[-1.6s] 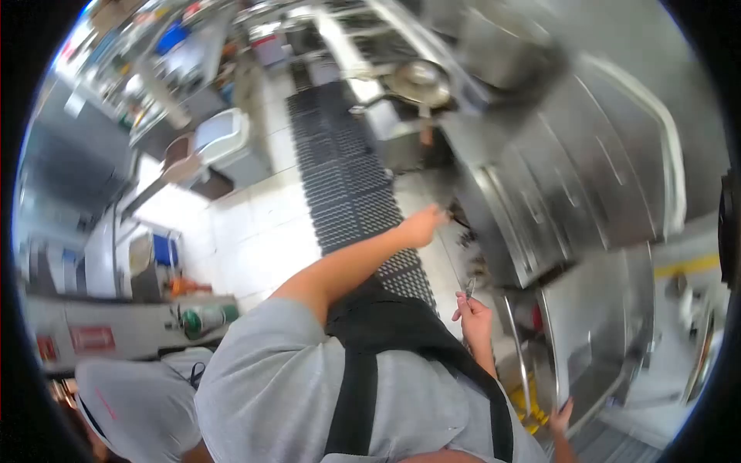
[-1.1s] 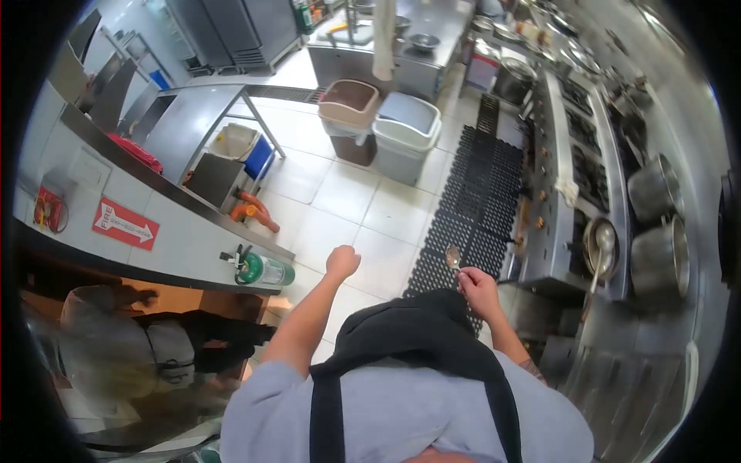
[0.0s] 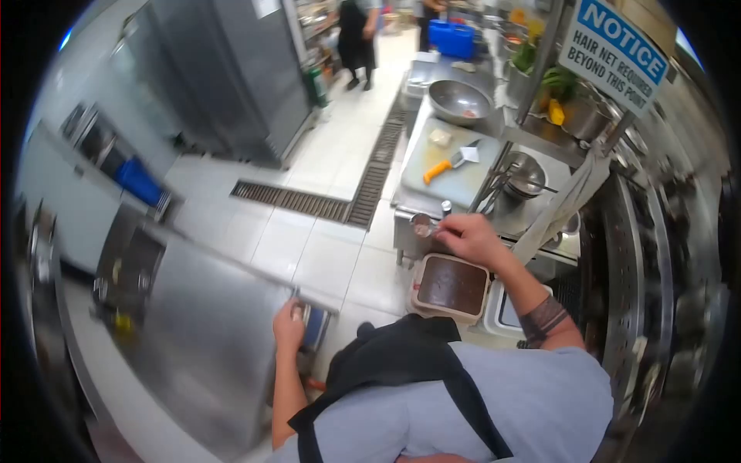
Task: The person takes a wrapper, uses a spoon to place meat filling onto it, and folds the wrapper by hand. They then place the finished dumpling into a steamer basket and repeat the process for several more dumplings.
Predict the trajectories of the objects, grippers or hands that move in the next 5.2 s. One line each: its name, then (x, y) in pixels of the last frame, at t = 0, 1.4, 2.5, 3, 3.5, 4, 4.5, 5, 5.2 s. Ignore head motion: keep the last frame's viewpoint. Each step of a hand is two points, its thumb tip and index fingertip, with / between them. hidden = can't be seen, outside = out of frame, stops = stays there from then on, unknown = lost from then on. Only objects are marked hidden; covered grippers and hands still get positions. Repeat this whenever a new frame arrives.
metal spoon: (428, 228) hidden hidden hidden hidden (436, 54) (416, 93) (405, 120) (406, 121)
round bamboo steamer basket: hidden hidden outside outside (470, 19) (453, 71) (456, 83) stops
left hand: (295, 312)/(294, 304) (326, 128)/(324, 129) outside outside outside (448, 56)/(450, 64) (442, 65)/(446, 66) (435, 129)/(438, 132) (435, 128)/(437, 132)
right hand: (439, 236)/(439, 230) outside outside outside outside (433, 51)/(432, 55) (410, 89)/(410, 94) (398, 115)/(398, 120) (398, 117)/(399, 121)

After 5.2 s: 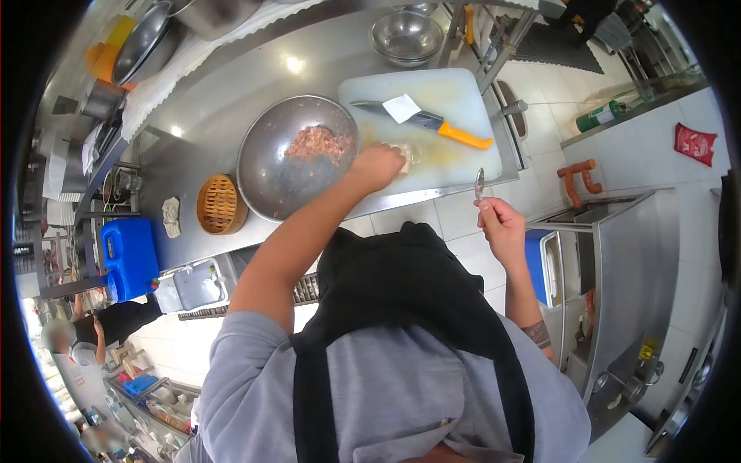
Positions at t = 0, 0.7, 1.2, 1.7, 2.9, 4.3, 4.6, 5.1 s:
metal spoon: (479, 188) (465, 180) (461, 176) (456, 168) (299, 155) (250, 175) (248, 180) (239, 185)
square dumpling wrapper: (402, 157) (401, 158) (403, 158) (401, 157) (239, 193) (237, 188) (252, 187) (248, 194)
left hand: (391, 169)/(393, 166) (389, 169)/(392, 166) (390, 169)/(392, 168) (389, 155)/(391, 153) (244, 187)/(247, 182) (245, 183)/(245, 173) (257, 189)/(253, 180) (248, 200)/(244, 177)
right hand: (483, 203)/(475, 203) (470, 197)/(462, 198) (467, 192)/(460, 194) (459, 185)/(455, 187) (308, 162)/(308, 156) (271, 185)/(266, 186) (267, 193)/(257, 189) (274, 199)/(250, 183)

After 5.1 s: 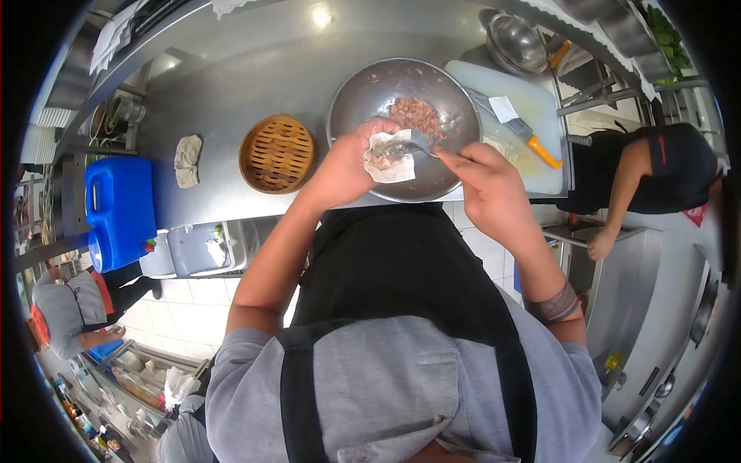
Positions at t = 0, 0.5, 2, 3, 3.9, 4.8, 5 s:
metal spoon: (410, 147) (419, 140) (450, 149) (471, 157) (492, 140) (461, 139) (449, 145)
square dumpling wrapper: (389, 157) (392, 151) (413, 161) (420, 163) (420, 161) (421, 184) (424, 182)
left hand: (400, 167)/(398, 136) (407, 165)/(405, 130) (423, 182)/(417, 125) (436, 176)/(437, 140) (432, 192)/(432, 134) (429, 197)/(435, 165) (427, 195)/(428, 161)
right hand: (465, 180)/(441, 152) (475, 177)/(453, 151) (504, 185)/(490, 164) (517, 198)/(507, 178) (511, 179)/(511, 167) (447, 157)/(444, 178) (445, 170)/(445, 193)

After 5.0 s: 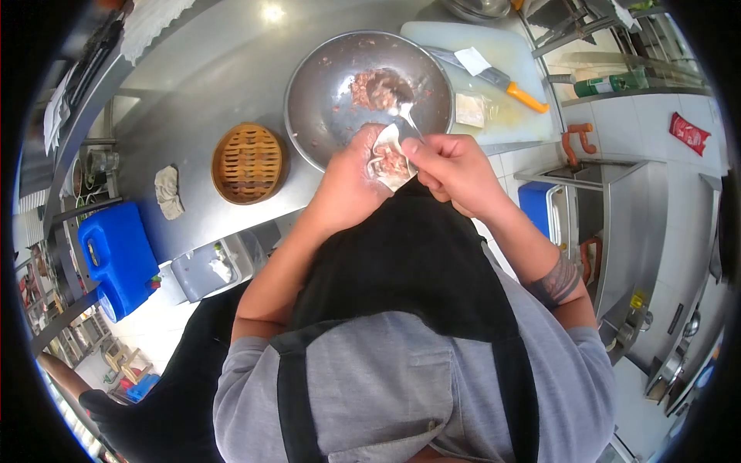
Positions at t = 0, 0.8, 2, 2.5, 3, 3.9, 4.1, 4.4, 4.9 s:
metal spoon: (408, 115) (425, 99) (368, 129) (375, 112) (371, 129) (404, 126) (403, 113) (387, 98) (398, 131)
square dumpling wrapper: (390, 160) (393, 157) (321, 141) (302, 139) (307, 137) (347, 126) (366, 130) (364, 125) (373, 125)
left hand: (398, 173)/(391, 136) (401, 162)/(400, 143) (339, 133)/(320, 131) (321, 122)/(305, 125) (324, 122)/(308, 126) (369, 128)/(359, 110) (394, 136)/(382, 113) (388, 140)/(378, 115) (402, 138)/(383, 108)
right hand: (409, 143)/(416, 167) (409, 134)/(423, 159) (390, 139)/(379, 134) (410, 125)/(390, 111) (397, 145)/(395, 142) (464, 121)/(440, 121) (460, 102)/(430, 94) (470, 132)/(424, 103) (470, 164)/(431, 136)

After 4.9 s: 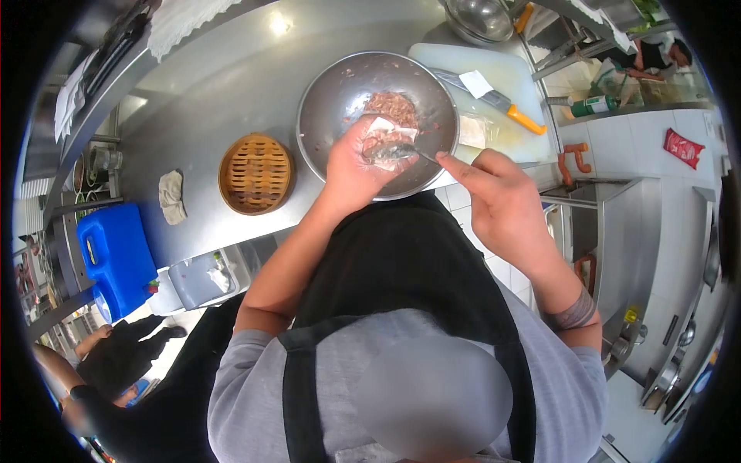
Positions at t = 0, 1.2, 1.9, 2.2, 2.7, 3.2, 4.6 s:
metal spoon: (413, 150) (452, 150) (466, 165) (470, 168) (477, 143) (424, 152) (422, 141)
square dumpling wrapper: (388, 144) (400, 142) (407, 154) (402, 150) (409, 146) (389, 147) (373, 110)
left hand: (415, 157)/(397, 128) (430, 160)/(413, 107) (426, 165)/(428, 131) (429, 161)/(425, 140) (435, 166)/(419, 118) (417, 159)/(397, 114) (407, 97)/(399, 98)
right hand: (477, 184)/(444, 157) (511, 195)/(486, 162) (508, 210)/(493, 176) (504, 215)/(494, 182) (531, 200)/(517, 168) (502, 186)/(469, 159) (453, 161)/(450, 152)

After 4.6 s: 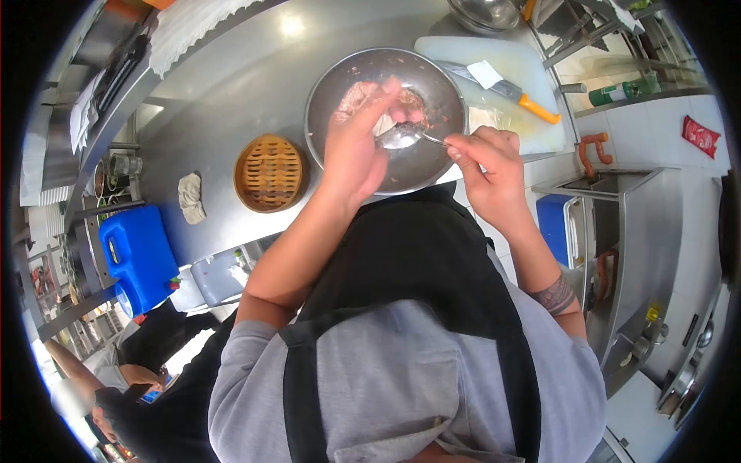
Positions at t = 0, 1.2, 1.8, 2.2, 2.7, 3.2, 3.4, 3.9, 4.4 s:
metal spoon: (419, 134) (427, 147) (436, 151) (435, 149) (426, 146) (414, 134) (407, 134) (377, 146) (397, 141)
square dumpling wrapper: (365, 106) (393, 141) (404, 148) (397, 149) (384, 141) (362, 143) (367, 146) (361, 157) (331, 117)
left hand: (396, 92)/(391, 93) (448, 162)/(419, 114) (446, 182)/(436, 137) (447, 169)/(427, 150) (433, 163)/(417, 143) (402, 150)/(383, 127) (404, 157)/(386, 134) (398, 159)/(385, 144) (360, 115)/(359, 103)
right hand: (453, 153)/(448, 144) (457, 157)/(454, 151) (468, 160)/(465, 155) (465, 157)/(461, 153) (460, 157)/(457, 151) (461, 156)/(449, 148) (460, 161)/(436, 144) (449, 172)/(416, 149) (446, 158)/(430, 144)

